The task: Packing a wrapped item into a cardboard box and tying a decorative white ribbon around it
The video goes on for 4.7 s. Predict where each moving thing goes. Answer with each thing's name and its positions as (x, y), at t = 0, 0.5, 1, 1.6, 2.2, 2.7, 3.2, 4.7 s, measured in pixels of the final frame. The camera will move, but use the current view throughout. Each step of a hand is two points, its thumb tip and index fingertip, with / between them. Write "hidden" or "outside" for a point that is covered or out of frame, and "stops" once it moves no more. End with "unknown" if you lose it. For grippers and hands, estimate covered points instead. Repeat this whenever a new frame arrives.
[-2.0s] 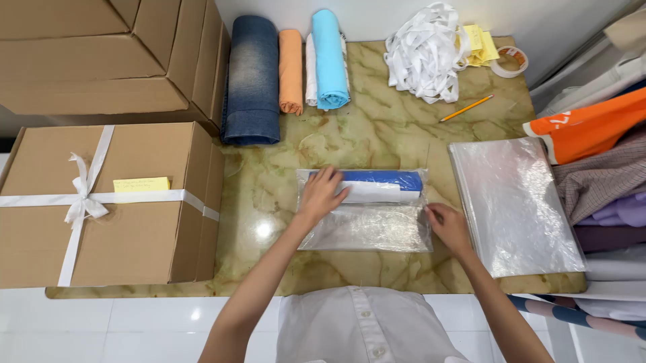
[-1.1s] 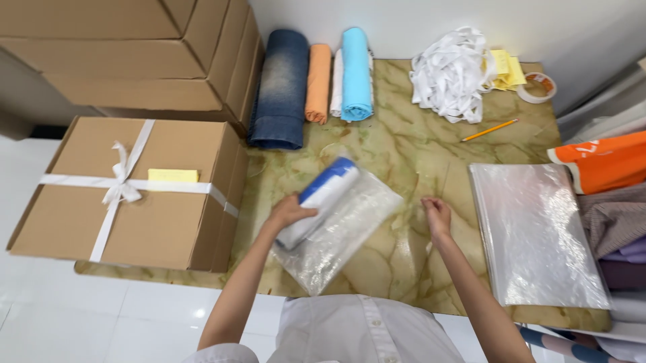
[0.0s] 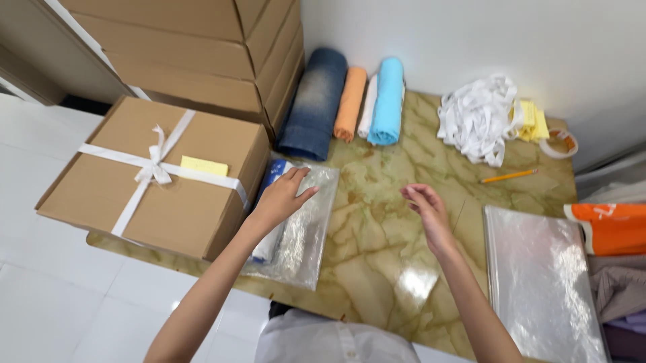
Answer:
plain brown cardboard mailer box: hidden hidden outside outside hidden outside (480, 118) (424, 221)
left hand: (315, 190)/(308, 172) (220, 70)/(226, 54) outside outside outside (401, 29)/(435, 23) (352, 153)/(365, 132) (334, 261)/(352, 211)
right hand: (410, 190)/(406, 187) (396, 81)/(397, 72) outside outside unknown

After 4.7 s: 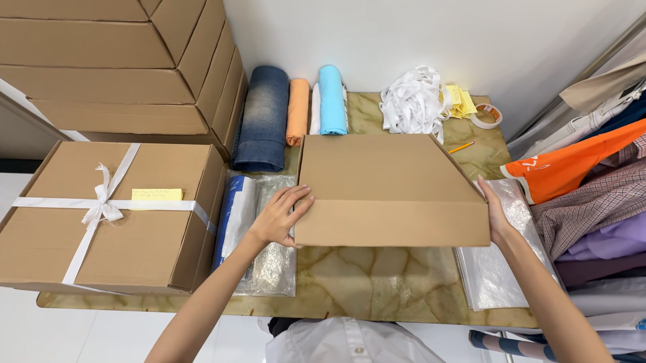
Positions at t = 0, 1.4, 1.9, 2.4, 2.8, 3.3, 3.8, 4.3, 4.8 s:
plain brown cardboard mailer box: (386, 197) (374, 193) (371, 172) (370, 183) stops
left hand: (307, 251)/(315, 200) (296, 72)/(278, 60) (300, 56)/(273, 38) (294, 120)/(277, 107) (294, 131)/(276, 120) (260, 219)/(233, 211) (251, 229)/(225, 219) stops
right hand: (474, 177)/(463, 191) (516, 64)/(499, 59) (446, 99)/(454, 90) (431, 113)/(453, 102) (416, 127)/(431, 110) (390, 198)/(399, 180) (374, 211)/(379, 196) (370, 214)/(374, 201) (363, 217)/(364, 207)

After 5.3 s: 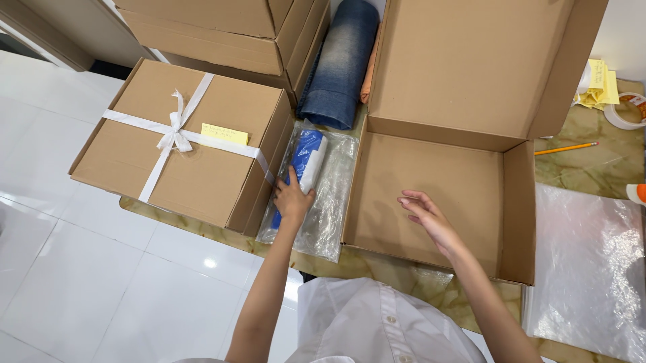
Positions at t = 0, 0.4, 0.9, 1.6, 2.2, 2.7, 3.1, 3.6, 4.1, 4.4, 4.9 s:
blue and white rolled garment in clear plastic bag: (308, 188) (309, 187) (310, 189) (330, 156) (441, 197) (437, 179) (435, 181) (430, 184) (430, 183) (432, 177) (428, 186)
left hand: (313, 191)/(289, 167) (315, 185)/(285, 170) (311, 185)/(280, 178) (332, 161)/(299, 134) (451, 187)/(437, 157) (421, 177)/(437, 147) (426, 182)/(438, 148) (422, 184)/(429, 150) (422, 181)/(435, 148) (426, 162)/(447, 148) (417, 211)/(425, 195)
right hand: (404, 203)/(405, 192) (415, 201)/(414, 193) (413, 203)/(407, 197) (440, 192)/(430, 187) (518, 198)/(491, 184) (519, 218)/(480, 206) (457, 209)/(461, 216) (459, 213)/(457, 217) (458, 215)/(455, 216) (455, 214)/(455, 217) (458, 206)/(458, 227)

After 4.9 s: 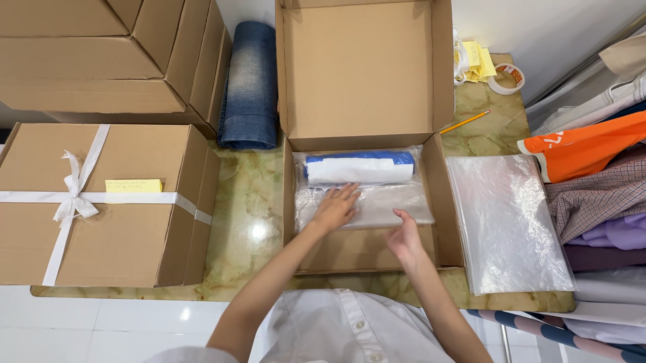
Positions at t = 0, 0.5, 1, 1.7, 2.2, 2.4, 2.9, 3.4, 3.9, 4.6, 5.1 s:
plain brown cardboard mailer box: (367, 154) (367, 154) (367, 154) (364, 161) (367, 191) (373, 210) (358, 212) (360, 208) (360, 204) (354, 193) (353, 192)
left hand: (358, 211)/(361, 194) (348, 216)/(330, 189) (298, 163)/(293, 164) (278, 122)/(278, 134) (290, 165)/(288, 172) (282, 175)/(287, 155) (287, 219)/(268, 195) (275, 241)/(272, 236) (271, 248)/(274, 234) (264, 239)/(264, 232) (312, 196)/(304, 177)
right hand: (389, 198)/(398, 216) (366, 205)/(399, 183) (437, 192)/(453, 170) (434, 190)/(441, 173) (471, 169)/(461, 156) (470, 166)/(451, 157) (431, 246)/(446, 215) (440, 247)/(449, 249) (405, 272)/(421, 242) (431, 214)/(433, 200) (439, 210)/(440, 206)

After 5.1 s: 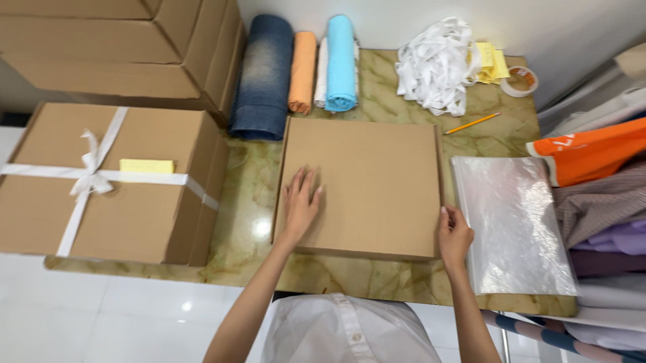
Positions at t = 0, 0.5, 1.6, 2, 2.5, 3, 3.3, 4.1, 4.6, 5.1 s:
long white ribbon: hidden hidden hidden hidden hidden (380, 129) (369, 138) (348, 102) (362, 107) (397, 114)
left hand: (320, 189)/(313, 170) (364, 141)/(353, 121) (363, 122)/(356, 122) (363, 124)/(355, 125) (361, 123)/(356, 111) (367, 167)/(369, 133) (359, 162)/(364, 146) (303, 111)/(306, 111) (340, 116)/(342, 113) (397, 120)/(402, 128)
right hand: (445, 209)/(446, 206) (427, 146)/(437, 143) (422, 114)/(429, 106) (413, 127)/(421, 115) (428, 107)/(437, 84) (363, 159)/(367, 143) (366, 155)/(362, 150) (426, 76)/(431, 79) (419, 59)/(419, 65) (407, 81)/(400, 84)

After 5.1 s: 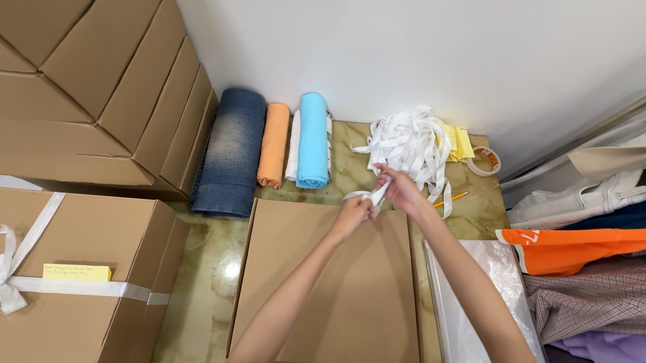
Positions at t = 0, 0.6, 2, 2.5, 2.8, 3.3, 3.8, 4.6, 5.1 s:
long white ribbon: (371, 197) (314, 182) (325, 210) (292, 214) (255, 222) (267, 222) (332, 243) (326, 256) (339, 323)
left hand: (372, 203)/(377, 212) (295, 190)/(299, 182) (295, 209)/(304, 212) (252, 221)/(260, 219) (236, 227)/(218, 210) (246, 221)/(247, 217) (320, 222)/(326, 222) (292, 246)/(303, 245) (323, 302)/(339, 303)
right hand: (381, 166)/(375, 166) (425, 148)/(423, 152) (426, 165)/(416, 160) (430, 149)/(444, 148) (433, 129)/(442, 109) (423, 138)/(432, 134) (359, 224)/(353, 214) (416, 256)/(409, 255) (448, 355)/(433, 332)

